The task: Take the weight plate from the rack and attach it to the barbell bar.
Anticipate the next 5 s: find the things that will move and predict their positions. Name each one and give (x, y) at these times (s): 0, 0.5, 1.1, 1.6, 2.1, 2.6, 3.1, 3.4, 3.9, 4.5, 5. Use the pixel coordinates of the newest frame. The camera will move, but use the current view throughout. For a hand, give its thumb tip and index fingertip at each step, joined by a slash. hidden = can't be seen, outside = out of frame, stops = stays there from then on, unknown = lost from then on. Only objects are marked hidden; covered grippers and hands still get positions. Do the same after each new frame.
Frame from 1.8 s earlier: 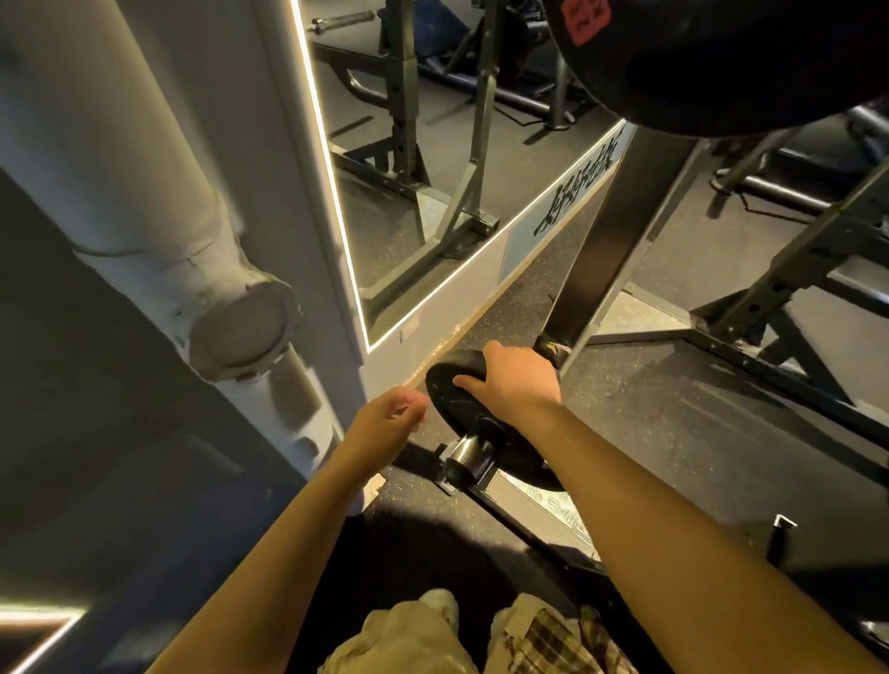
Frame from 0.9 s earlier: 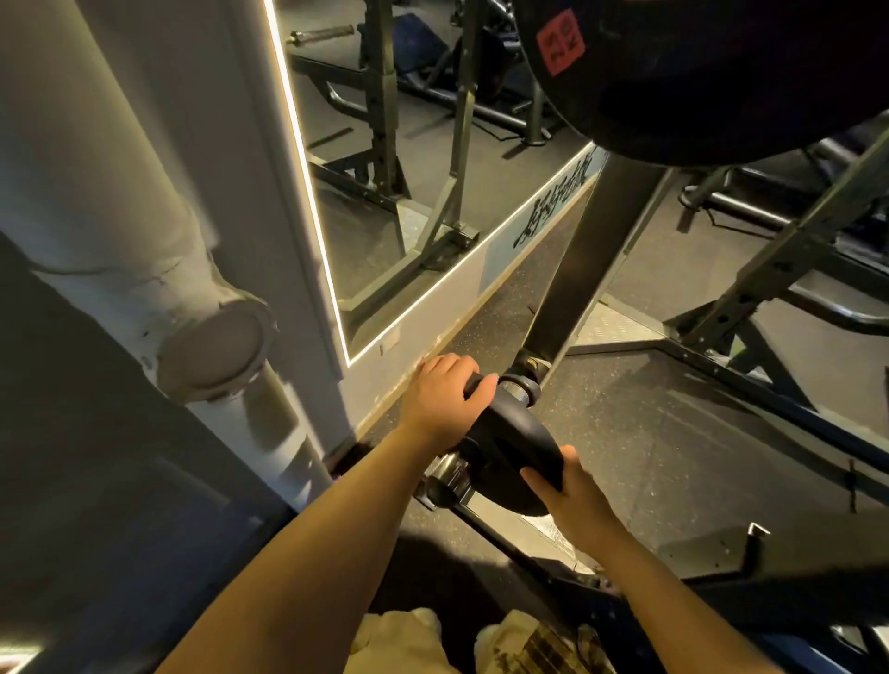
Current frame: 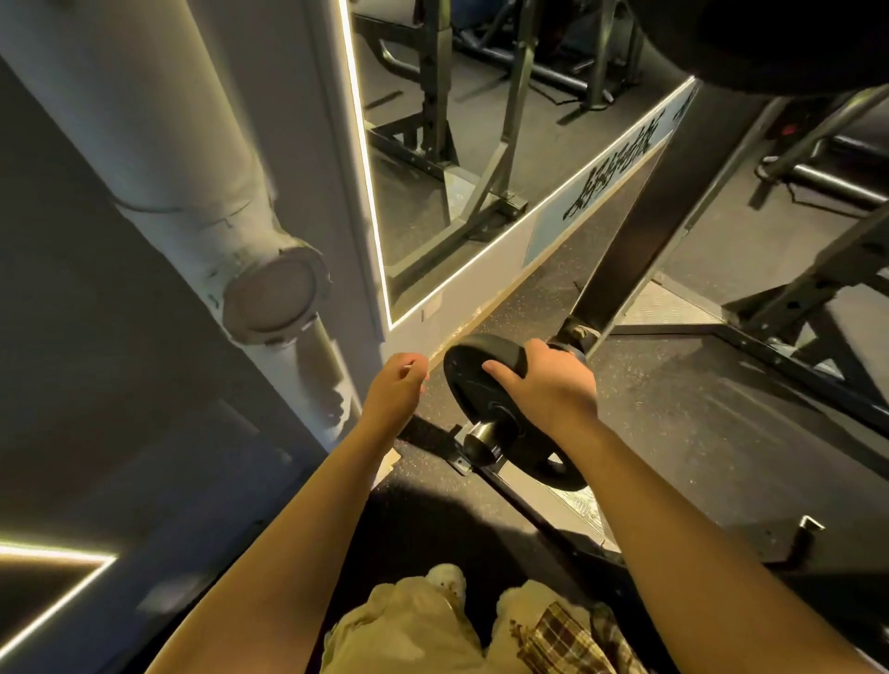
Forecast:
black weight plate: (514, 416) (524, 418) (492, 419) (498, 431) (494, 434) (484, 426) (481, 435) (480, 435) (490, 449) (484, 547) outside
left hand: (422, 361)/(427, 378) (507, 339)/(503, 350) (427, 359)/(436, 382) (463, 346)/(468, 363) (459, 349)/(462, 368) (443, 363)/(448, 370) (463, 376)/(461, 388) (453, 371)/(454, 382) (472, 383)/(464, 389) (433, 463)/(429, 481) outside
right hand: (486, 357)/(521, 362) (553, 459)/(565, 439) (492, 387)/(524, 380) (539, 466)/(554, 460) (525, 468)/(547, 460) (514, 448)/(529, 441) (523, 498)/(540, 476) (527, 489)/(536, 467) (510, 524)/(525, 496) (537, 601)/(535, 561) outside

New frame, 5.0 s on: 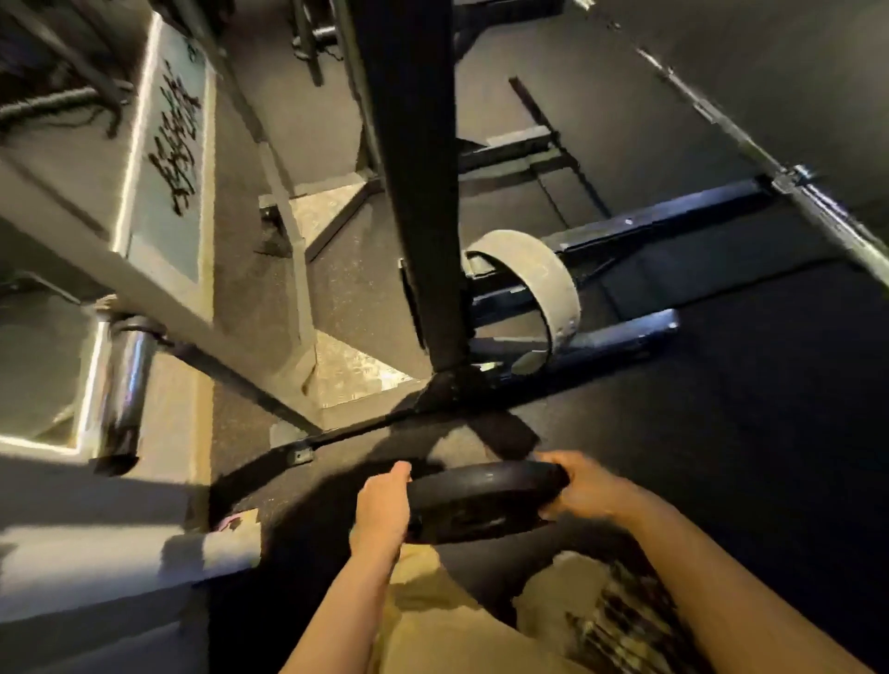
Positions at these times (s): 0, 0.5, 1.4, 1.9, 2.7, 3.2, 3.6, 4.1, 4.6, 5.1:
black weight plate: (482, 500) outside outside outside outside outside outside outside outside outside
left hand: (401, 466)/(416, 477) (827, 428)/(836, 439) outside outside outside outside outside outside outside outside
right hand: (541, 517)/(524, 480) outside outside outside outside outside outside outside outside outside

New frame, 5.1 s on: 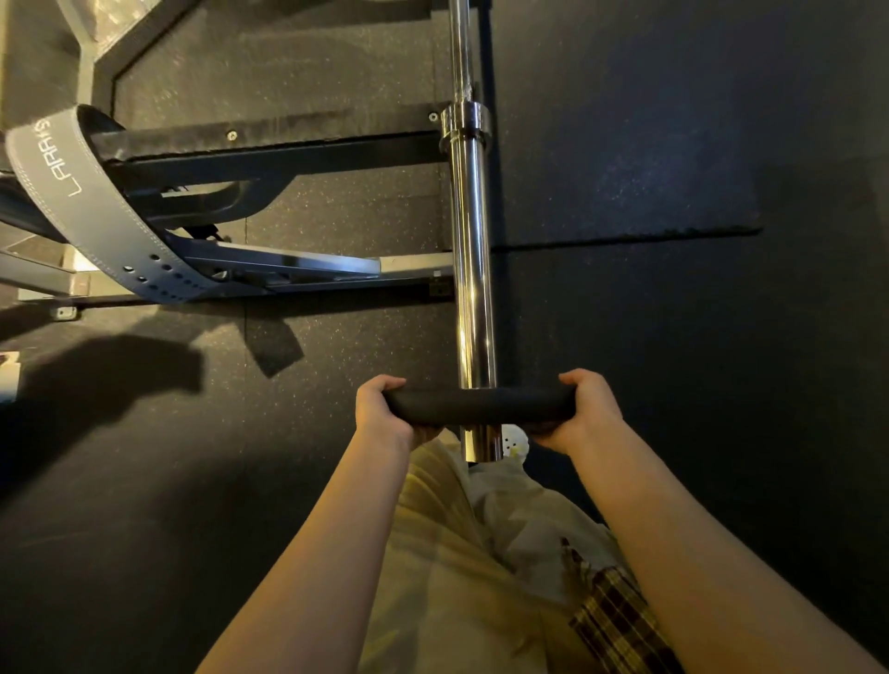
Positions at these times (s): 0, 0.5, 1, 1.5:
black weight plate: (481, 406) (492, 368) (470, 345) (479, 322)
left hand: (418, 379)/(408, 387) (427, 345)/(401, 347) (415, 333)/(410, 346) (412, 306)/(408, 303)
right hand: (548, 378)/(559, 385) (542, 354)/(559, 363) (529, 313)/(546, 325) (536, 308)/(549, 319)

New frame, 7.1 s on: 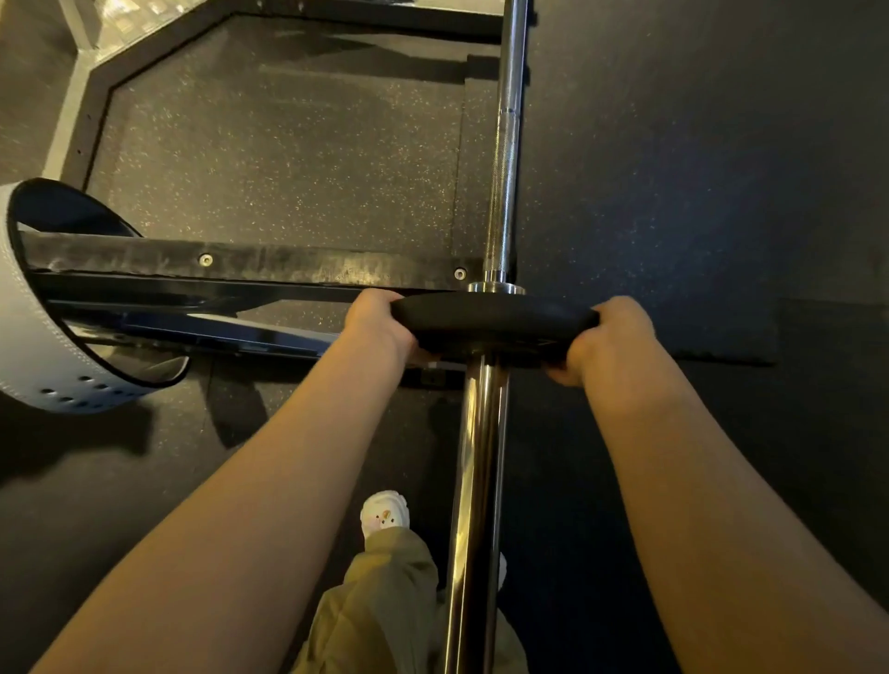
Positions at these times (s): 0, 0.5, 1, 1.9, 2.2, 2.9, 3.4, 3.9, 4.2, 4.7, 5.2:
black weight plate: (495, 327) (499, 340) (477, 426) hidden hidden hidden hidden hidden hidden hidden hidden
left hand: (411, 299)/(405, 302) (405, 306)/(405, 310) (231, 570)/(243, 532) unknown
right hand: (567, 315)/(575, 337) (612, 349)/(605, 365) (461, 525)/(450, 502) unknown

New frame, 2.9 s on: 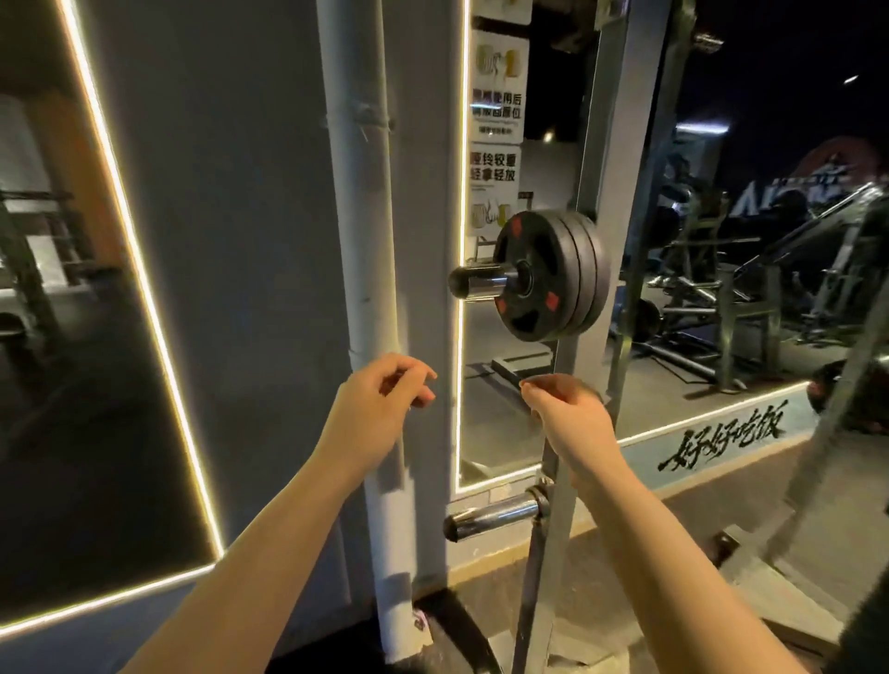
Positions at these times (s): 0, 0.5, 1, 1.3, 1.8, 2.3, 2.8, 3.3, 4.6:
black weight plate with red labels: (529, 277) (524, 273) (532, 271) (533, 274) (536, 279) (527, 275) (515, 272) (516, 271) (505, 277)
left hand: (418, 364)/(434, 374) (437, 249)/(443, 249) (507, 226)/(519, 217) (506, 230)/(512, 219) (499, 242)/(512, 234) (509, 218)/(522, 213) (517, 206)/(539, 207) (510, 206)/(528, 205) (465, 231)/(487, 263)
right hand: (524, 382)/(523, 377) (516, 206)/(538, 191) (509, 216)/(520, 207) (506, 216)/(523, 206) (500, 221)/(512, 216) (521, 219)/(530, 207) (523, 232)/(547, 212) (528, 225)/(541, 208) (481, 219)/(515, 228)

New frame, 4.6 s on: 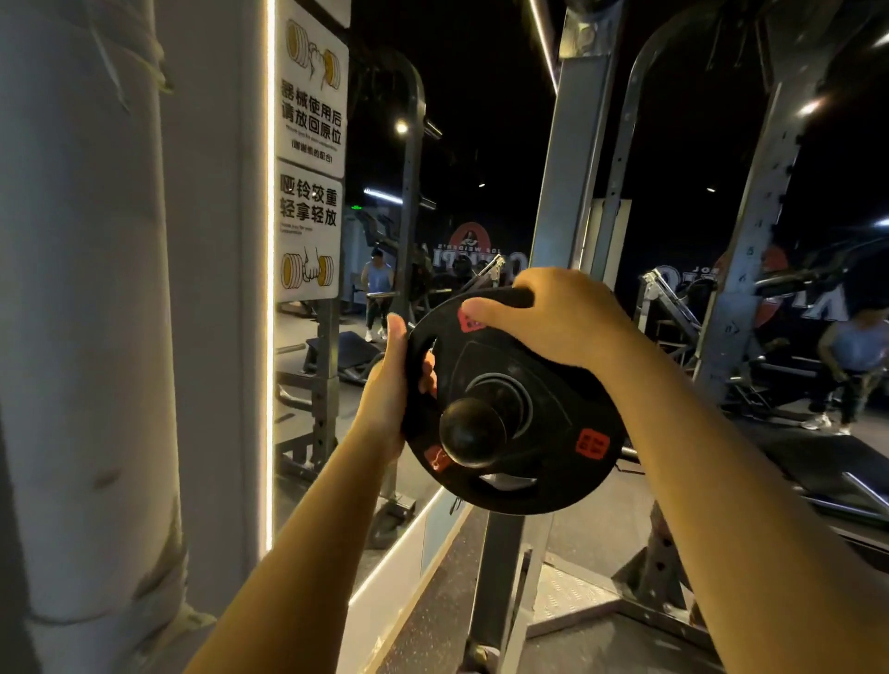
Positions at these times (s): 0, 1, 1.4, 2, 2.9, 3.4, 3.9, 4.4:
black weight plate with red labels: (511, 400) (495, 407) (496, 405) (507, 404) (493, 409) (498, 415) (483, 422) (493, 418)
left hand: (403, 316)/(441, 369) (406, 379)/(443, 400) (411, 361)/(442, 385) (455, 307)/(447, 343) (373, 332)/(422, 391) (415, 279)/(439, 341) (357, 394)/(410, 442) (380, 300)/(423, 363)
right hand: (462, 300)/(510, 316) (406, 322)/(471, 306) (415, 306)/(475, 298) (517, 302)/(541, 320) (438, 292)/(502, 302) (527, 313)/(549, 334) (387, 320)/(442, 308) (474, 306)/(516, 310)

